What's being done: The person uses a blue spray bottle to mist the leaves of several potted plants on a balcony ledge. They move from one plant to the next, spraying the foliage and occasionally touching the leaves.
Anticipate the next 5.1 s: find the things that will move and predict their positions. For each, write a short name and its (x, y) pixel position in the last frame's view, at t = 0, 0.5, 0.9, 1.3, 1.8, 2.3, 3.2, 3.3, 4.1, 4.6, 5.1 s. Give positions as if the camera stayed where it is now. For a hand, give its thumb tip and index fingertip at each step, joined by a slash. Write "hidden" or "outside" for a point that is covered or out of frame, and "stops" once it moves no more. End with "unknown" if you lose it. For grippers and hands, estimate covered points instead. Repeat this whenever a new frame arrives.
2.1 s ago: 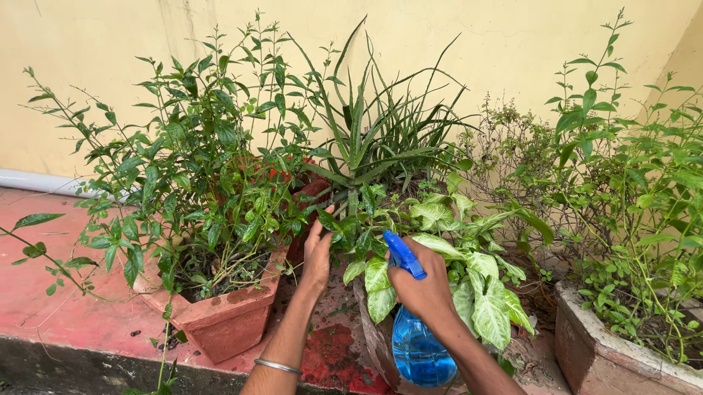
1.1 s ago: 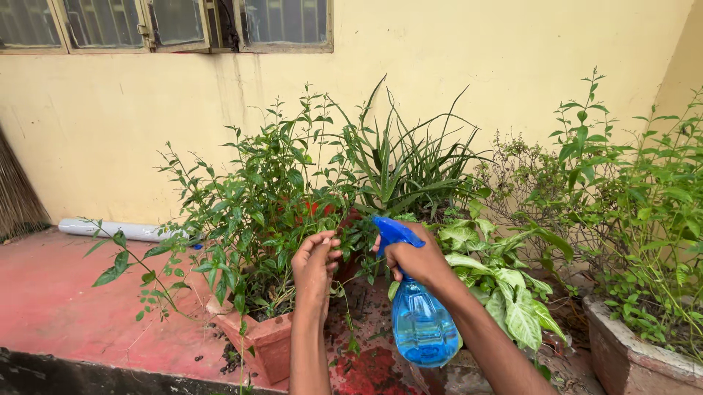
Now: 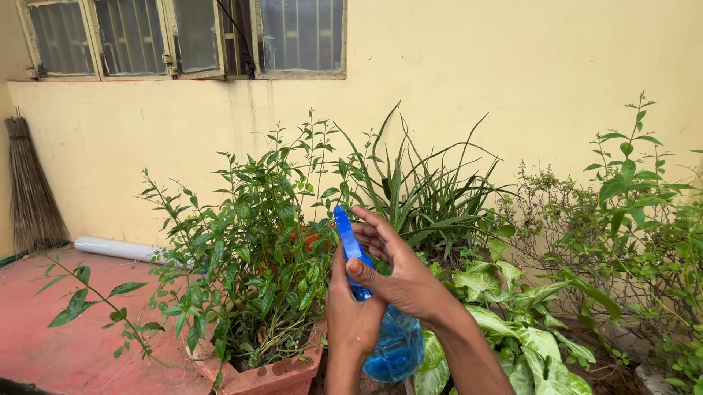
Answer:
blue spray bottle: (377, 308) (294, 319) (254, 324) (255, 330) (279, 336) (287, 334) (273, 336) (270, 337) (184, 384) (195, 369) (216, 366)
left hand: (383, 278)/(353, 240) (298, 284)/(287, 262) (266, 296)/(259, 255) (269, 297)/(262, 266) (295, 311)/(293, 285) (303, 306)/(297, 273) (294, 306)/(293, 278) (290, 306)/(290, 281) (193, 341)/(200, 338) (209, 329)/(213, 320) (233, 329)/(235, 316)
right hand: (350, 264)/(354, 209) (340, 239)/(313, 235) (299, 183)/(296, 180) (282, 202)/(286, 195) (295, 229)/(299, 220) (298, 236)/(304, 227) (293, 248)/(297, 239) (292, 250)/(298, 240) (219, 281)/(214, 265) (217, 275)/(218, 267) (234, 286)/(232, 281)

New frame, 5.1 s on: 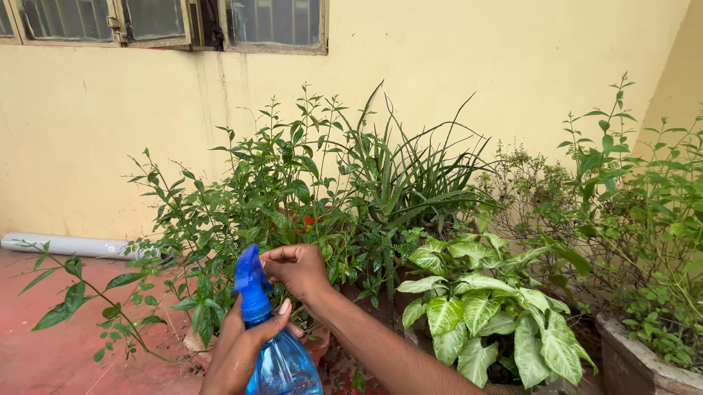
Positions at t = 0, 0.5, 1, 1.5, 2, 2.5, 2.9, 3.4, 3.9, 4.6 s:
blue spray bottle: (271, 342) (270, 349) (250, 357) (254, 357) (264, 358) (279, 349) (336, 326) (453, 321) (497, 331) (542, 353)
left hand: (288, 303)/(277, 292) (285, 307)/(280, 294) (266, 309)/(259, 310) (273, 313)/(267, 310) (282, 316)/(280, 306) (300, 311)/(290, 290) (361, 285)/(323, 241) (467, 300)/(446, 239) (502, 324)/(476, 249) (431, 300)/(421, 291)
right hand: (264, 265)/(260, 260) (269, 280)/(262, 267) (268, 272)/(267, 264) (266, 276)/(264, 257) (269, 279)/(264, 262) (281, 265)/(276, 258) (322, 316)/(338, 232) (440, 247)/(448, 245) (480, 250)/(484, 240) (511, 279)/(508, 281)

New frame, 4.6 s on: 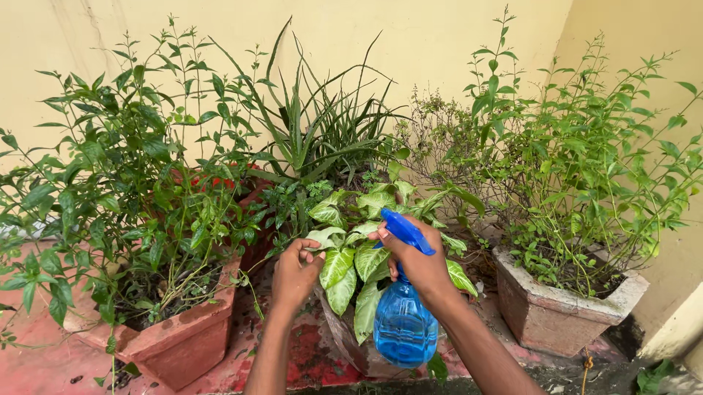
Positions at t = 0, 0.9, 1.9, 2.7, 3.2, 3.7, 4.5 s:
blue spray bottle: (405, 298) (412, 301) (408, 299) (408, 297) (407, 298) (406, 299) (413, 323)
left hand: (322, 256)/(315, 248) (344, 269)/(323, 253) (336, 261)/(325, 259) (361, 244)/(369, 230) (352, 227)/(368, 221) (346, 247)/(339, 235) (342, 261)/(343, 237)
right hand: (381, 231)/(381, 233) (393, 260)/(399, 239) (393, 273)/(386, 242) (391, 269)/(386, 248) (387, 270)/(384, 240) (389, 270)/(382, 251) (386, 277)/(379, 276)

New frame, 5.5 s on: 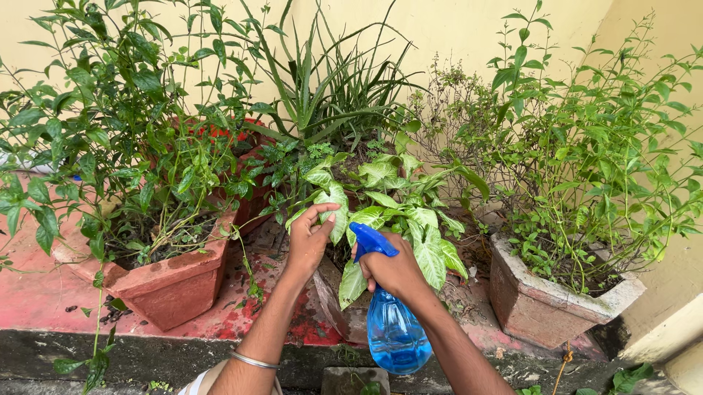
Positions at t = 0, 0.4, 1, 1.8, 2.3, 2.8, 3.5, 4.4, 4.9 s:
left hand: (335, 220)/(338, 208) (340, 224)/(341, 208) (345, 232)/(331, 193) (346, 233)/(334, 193) (345, 226)/(343, 196) (300, 216)/(300, 206) (315, 237)/(307, 226) (309, 215)/(300, 216) (329, 262)/(338, 256)
right hand: (369, 268)/(359, 258) (367, 268)/(360, 263) (369, 262)/(360, 260) (372, 266)/(367, 269) (365, 265)/(359, 269) (347, 270)/(339, 271) (345, 255)/(341, 259) (349, 265)/(341, 267) (363, 263)/(355, 261)

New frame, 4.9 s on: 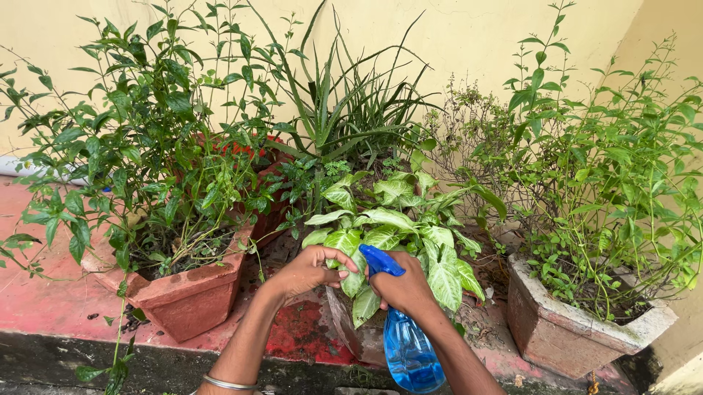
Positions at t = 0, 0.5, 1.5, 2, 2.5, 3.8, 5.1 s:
blue spray bottle: (406, 326) (412, 329) (407, 334) (401, 327) (399, 329) (416, 321) (441, 328)
left hand: (345, 277)/(354, 271) (343, 261)/(350, 240) (345, 264)/(344, 234) (346, 266)/(346, 234) (345, 266)/(346, 234) (360, 272)/(373, 245) (369, 260)/(374, 241)
right hand: (379, 279)/(371, 277) (373, 274)/(375, 285) (373, 284)/(367, 287) (372, 277)/(364, 278) (365, 279)/(359, 278) (389, 272)/(386, 272) (415, 278)/(415, 285)

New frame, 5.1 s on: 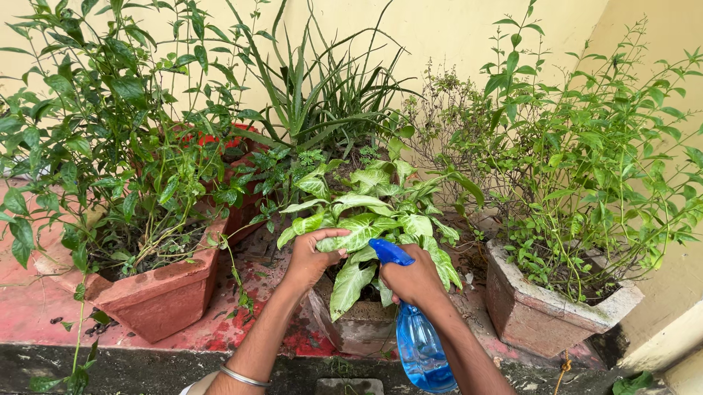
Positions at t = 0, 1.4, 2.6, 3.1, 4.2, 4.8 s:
blue spray bottle: (417, 321) (401, 319) (439, 350) (433, 338) (423, 340) (424, 347)
left hand: (345, 253)/(350, 234) (348, 258)/(355, 228) (392, 278)/(395, 255) (369, 277)/(376, 252) (359, 269)/(368, 256) (360, 267)/(371, 258)
right hand: (391, 271)/(392, 278) (373, 273)/(358, 265) (409, 308)/(391, 297) (398, 278)/(397, 278) (385, 280)/(385, 284) (386, 286)/(386, 297)

